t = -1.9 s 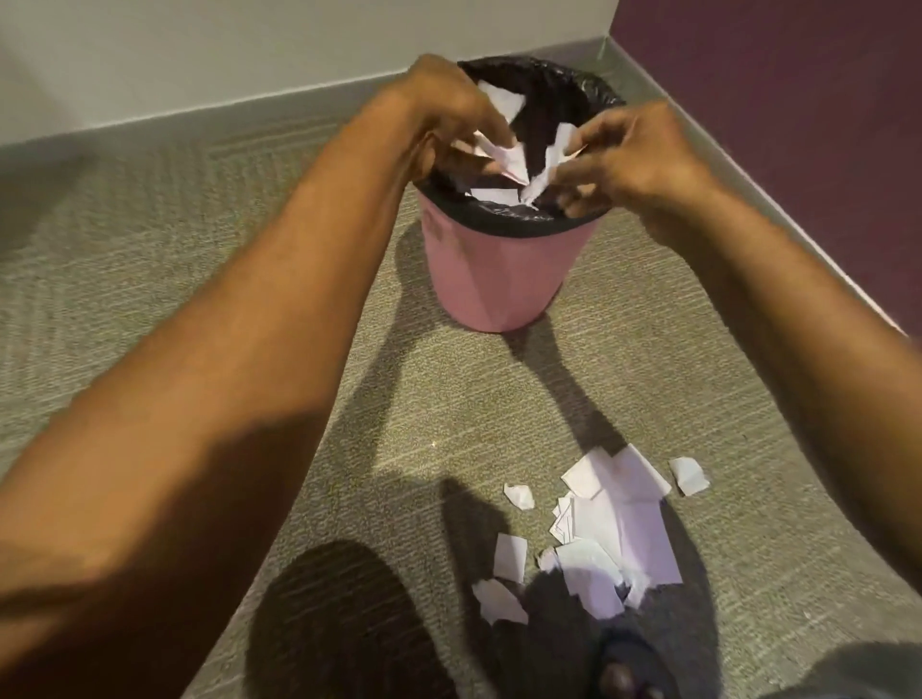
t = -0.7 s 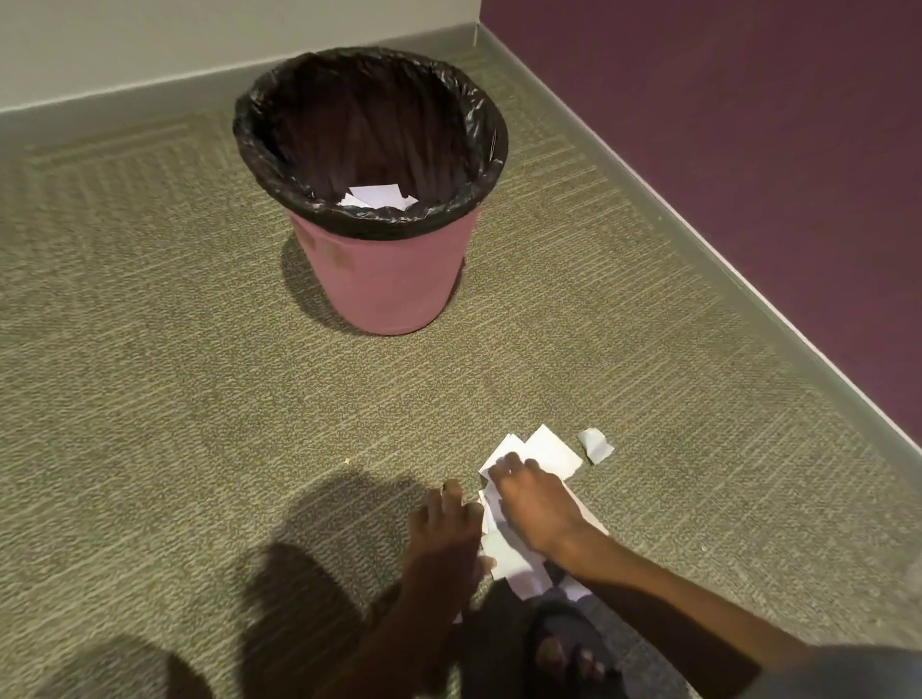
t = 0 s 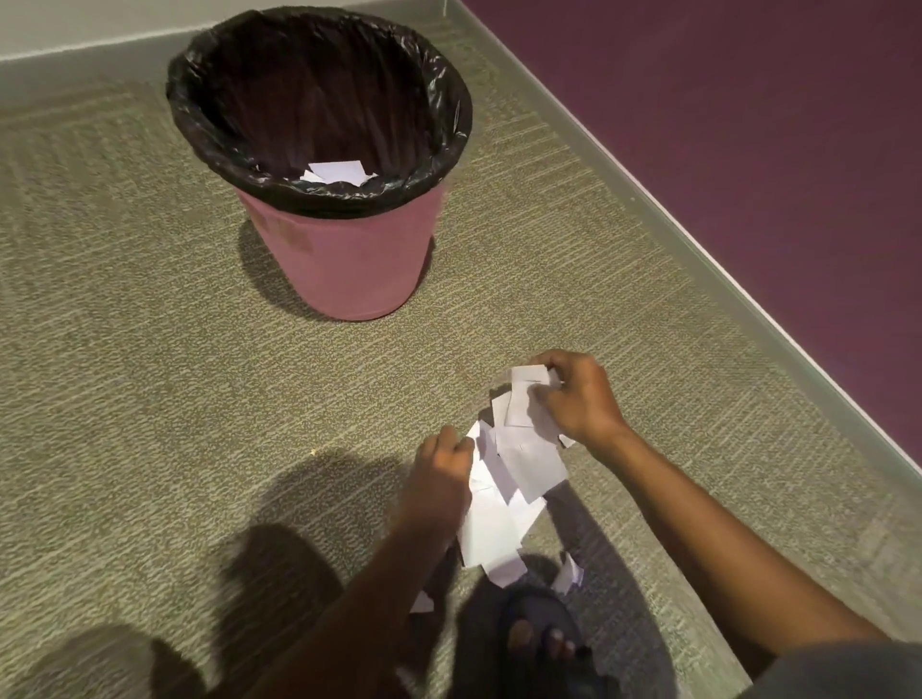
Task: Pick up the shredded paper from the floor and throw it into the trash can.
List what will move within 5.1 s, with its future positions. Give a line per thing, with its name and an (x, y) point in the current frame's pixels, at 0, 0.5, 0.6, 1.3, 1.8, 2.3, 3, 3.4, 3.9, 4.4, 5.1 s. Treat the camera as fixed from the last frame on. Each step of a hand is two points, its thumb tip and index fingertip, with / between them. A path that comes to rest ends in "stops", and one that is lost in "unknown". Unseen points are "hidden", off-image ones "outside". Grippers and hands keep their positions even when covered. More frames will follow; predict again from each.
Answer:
bunch of white paper pieces: (529, 429) (567, 414) (568, 415) (562, 390) (548, 291) (378, 98) hidden hidden hidden hidden hidden
bunch of white paper pieces: (487, 497) (510, 493) (507, 489) (489, 437) (405, 282) (261, 71) hidden hidden hidden hidden hidden
rectangular white paper slip: hidden hidden hidden hidden (525, 436) (525, 436) (525, 436) (525, 436) (518, 433) (529, 434) (538, 409)
left hand: (451, 460)/(464, 466) (483, 519)/(488, 460) (469, 493)/(488, 459) (482, 408)/(489, 404) (399, 264)/(400, 243) (228, 62)/(213, 38) (449, 304)/(428, 333) (523, 517)/(476, 479) (501, 598)/(498, 496) (489, 559)/(498, 508) (473, 495)/(485, 491)
right hand: (540, 387)/(526, 372) (568, 386)/(558, 368) (566, 390)/(556, 374) (565, 365)/(560, 343) (542, 255)/(538, 229) (426, 52)/(422, 47) (467, 189)/(459, 196) (553, 416)/(560, 402) (522, 461)/(536, 422) (531, 447)/(534, 444) (531, 433)/(535, 430)

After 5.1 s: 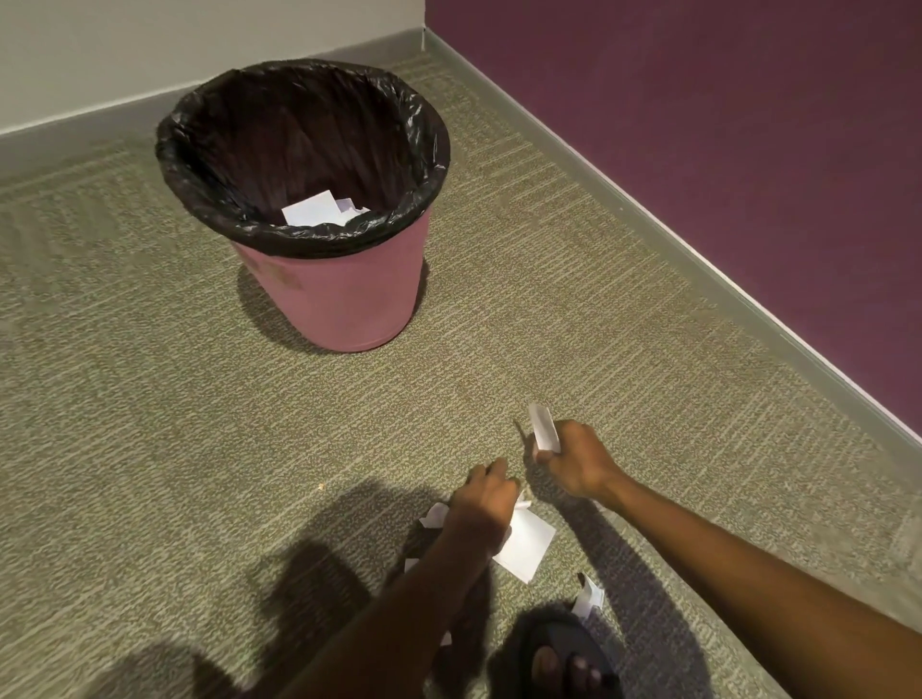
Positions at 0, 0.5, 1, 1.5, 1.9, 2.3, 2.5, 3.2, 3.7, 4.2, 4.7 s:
stack of large white paper pieces: (521, 539) (517, 538) (360, 196) (223, 145) hidden hidden hidden hidden hidden hidden hidden
rectangular white paper slip: (543, 428) (560, 416) (494, 54) hidden hidden hidden hidden hidden hidden hidden hidden
torn white paper scrap: (422, 631) (422, 631) (422, 631) (422, 631) (422, 631) (422, 631) (422, 631) (447, 619) (449, 614) (391, 446) (280, 138)
small crumpled paper scraps: (435, 515) (435, 515) (435, 515) (435, 515) (435, 515) (439, 514) (441, 514) (443, 541) (435, 484) (421, 365) (349, 143)
left hand: (485, 520)/(497, 515) (479, 500)/(501, 485) (339, 180)/(321, 151) (290, 159)/(236, 129) (223, 218)/(222, 245) (389, 519)/(385, 513) (407, 588)/(405, 555) (449, 625)/(441, 579) (438, 616)/(420, 630) (369, 453)/(385, 443) (285, 181)/(267, 144)
right hand: (539, 453)/(543, 449) (548, 436)/(557, 430) (433, 116)/(443, 115) (330, 159)/(342, 149) (343, 339)/(338, 343) (431, 584)/(409, 523) (446, 617)/(430, 560) (435, 548)/(433, 540) (421, 494)/(425, 489) (399, 379)/(391, 369) (331, 163)/(333, 119)

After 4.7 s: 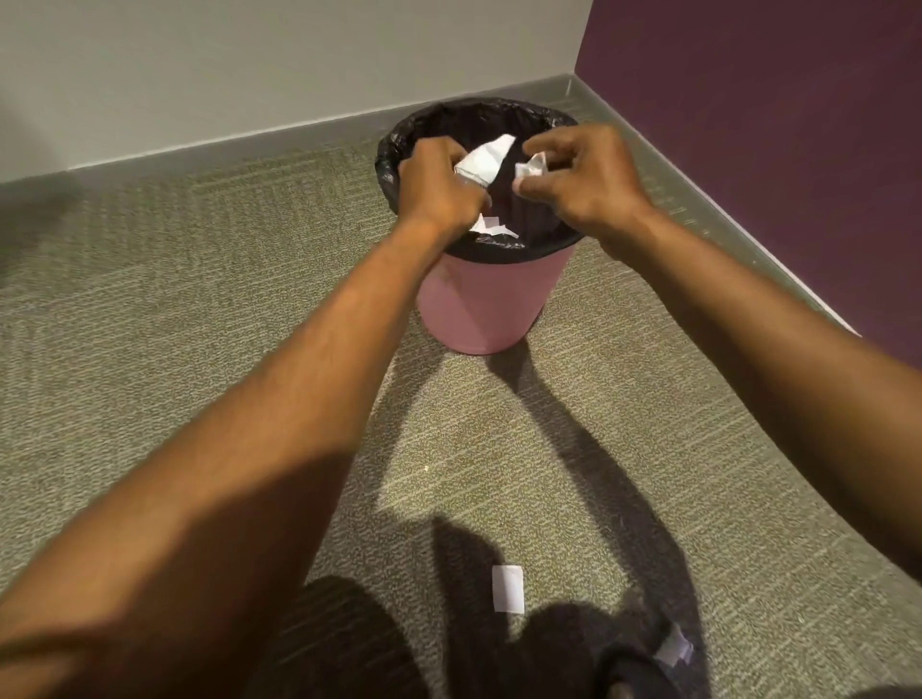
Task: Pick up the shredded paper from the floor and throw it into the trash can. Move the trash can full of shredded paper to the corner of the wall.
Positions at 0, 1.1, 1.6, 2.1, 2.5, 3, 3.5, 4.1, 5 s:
pink trash can with black liner: (487, 238) (487, 238) (487, 238) (487, 238) (487, 238) (487, 238) (492, 209) (537, 57) hidden
small rectangular paper piece: (507, 588) hidden hidden (478, 189) hidden hidden hidden hidden hidden
small folded paper scrap: (673, 646) hidden (610, 415) (539, 187) hidden hidden hidden hidden hidden
left hand: (477, 196)/(468, 164) (512, 611)/(507, 602) (517, 337)/(524, 328) (504, 181)/(485, 129) (433, 171)/(421, 146) (403, 158)/(373, 151) (398, 134)/(405, 153) outside unknown
right hand: (520, 184)/(528, 148) (651, 651)/(659, 616) (609, 398)/(613, 394) (532, 167)/(538, 168) (587, 168)/(582, 180) (583, 179)/(605, 170) (594, 169)/(597, 187) (719, 13)/(737, 36) unknown

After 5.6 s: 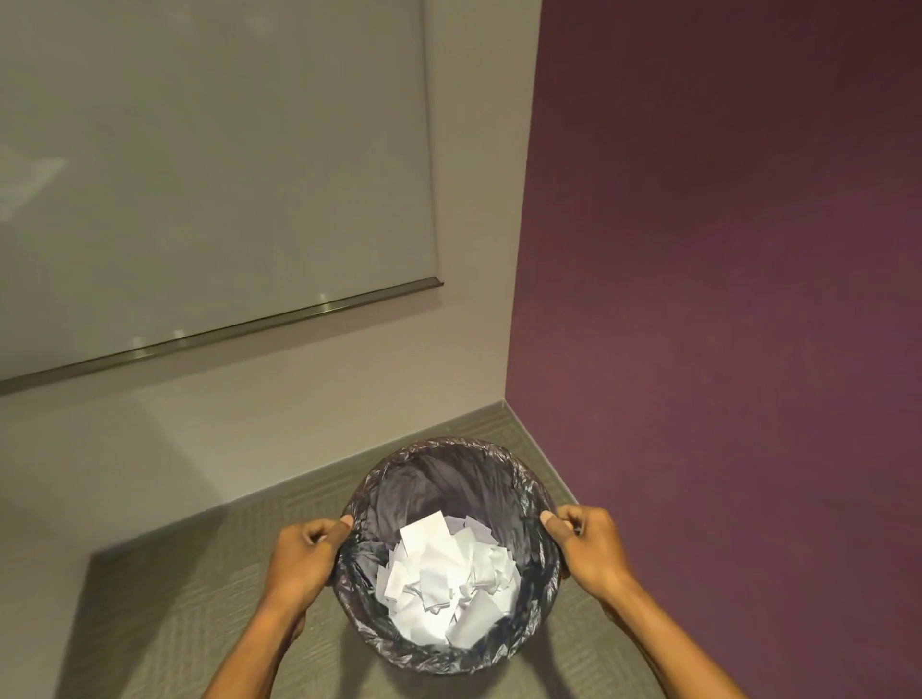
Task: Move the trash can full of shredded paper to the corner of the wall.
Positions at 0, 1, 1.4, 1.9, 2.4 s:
pink trash can with black liner: (448, 556) (443, 417) (459, 416) (479, 429) (480, 442)
left hand: (352, 516)/(359, 541) (381, 379)/(370, 397) (410, 388)/(399, 393) (440, 414)/(434, 422) (447, 431)/(443, 434)
right hand: (542, 514)/(564, 541) (507, 401)/(513, 410) (512, 403)/(512, 411) (518, 422)/(517, 424) (518, 440)/(519, 440)

